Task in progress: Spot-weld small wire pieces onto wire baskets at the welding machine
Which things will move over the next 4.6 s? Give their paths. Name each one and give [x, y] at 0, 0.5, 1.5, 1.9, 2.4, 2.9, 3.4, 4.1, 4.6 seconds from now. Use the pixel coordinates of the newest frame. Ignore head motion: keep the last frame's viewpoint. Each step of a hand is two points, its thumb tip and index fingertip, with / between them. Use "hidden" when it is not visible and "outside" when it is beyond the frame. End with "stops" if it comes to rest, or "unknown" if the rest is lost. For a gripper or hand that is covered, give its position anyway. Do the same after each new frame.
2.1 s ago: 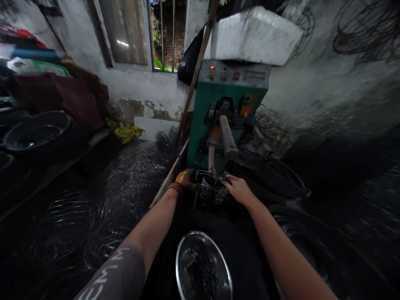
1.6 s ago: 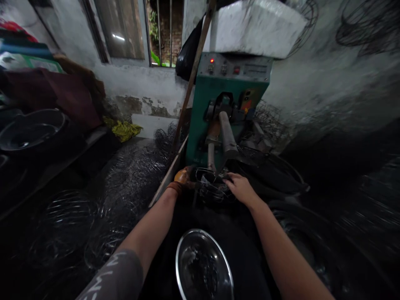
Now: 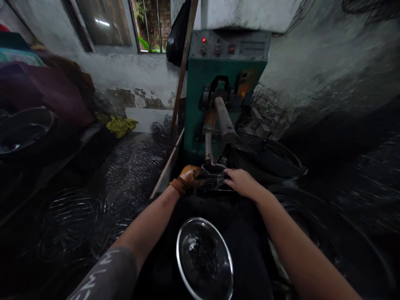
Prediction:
round wire basket rack: [212, 180] [214, 183] [210, 173] stops
left hand: [209, 181]/[206, 178] [210, 182]/[207, 181] [206, 170]/[204, 169] [206, 167]/[202, 168] [205, 178]/[202, 156] [202, 177]/[205, 162] stops

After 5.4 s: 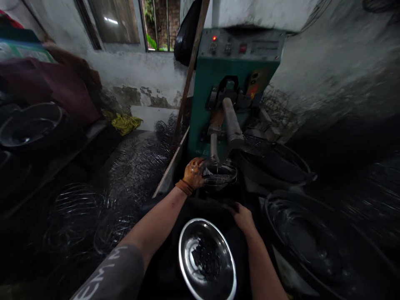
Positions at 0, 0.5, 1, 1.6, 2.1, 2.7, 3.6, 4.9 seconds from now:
round wire basket rack: [218, 173] [218, 179] [218, 174] [219, 196] [236, 201] [244, 195] [226, 199] hidden
left hand: [211, 176]/[209, 162] [208, 183]/[209, 163] [190, 170]/[188, 157] [196, 181]/[198, 165] [197, 177]/[196, 163] [216, 205]/[221, 187] [213, 211]/[213, 193] unknown
right hand: [230, 206]/[228, 205] [239, 204]/[238, 205] [265, 198]/[251, 203] [261, 192]/[247, 195] [259, 198]/[253, 199] [246, 192]/[243, 193] [227, 231]/[224, 227] [194, 281]/[190, 269]

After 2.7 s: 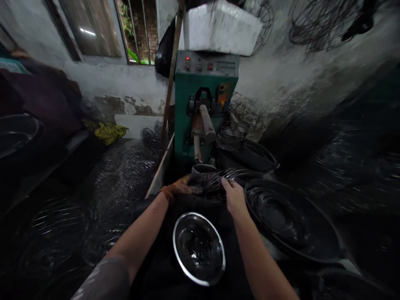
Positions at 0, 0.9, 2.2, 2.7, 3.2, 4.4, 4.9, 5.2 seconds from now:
round wire basket rack: [220, 181] [209, 190] hidden [206, 187] [201, 183] [176, 166] [186, 168] [190, 164]
left hand: [199, 192]/[203, 178] [199, 201]/[199, 186] unknown
right hand: [220, 177]/[220, 180] [211, 213]/[209, 212] [187, 264]/[184, 255] [194, 261]/[188, 257] [192, 255]/[190, 246] unknown

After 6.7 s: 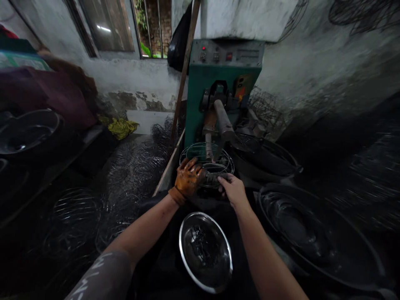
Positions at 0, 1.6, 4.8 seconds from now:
small bent wire piece: [216, 177] [213, 165] hidden
left hand: [204, 179]/[206, 172] [200, 170]/[202, 162] [192, 158]/[180, 154]
right hand: [219, 178]/[219, 178] [215, 164]/[214, 167] outside/[189, 292]

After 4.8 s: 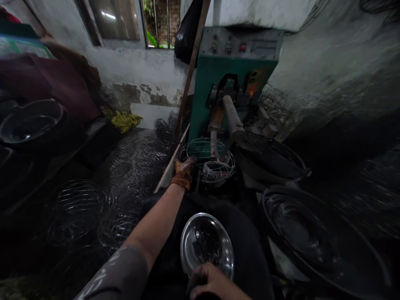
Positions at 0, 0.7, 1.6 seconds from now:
right hand: outside/[189, 293] [214, 175]/[216, 179] [217, 170]/[219, 173]

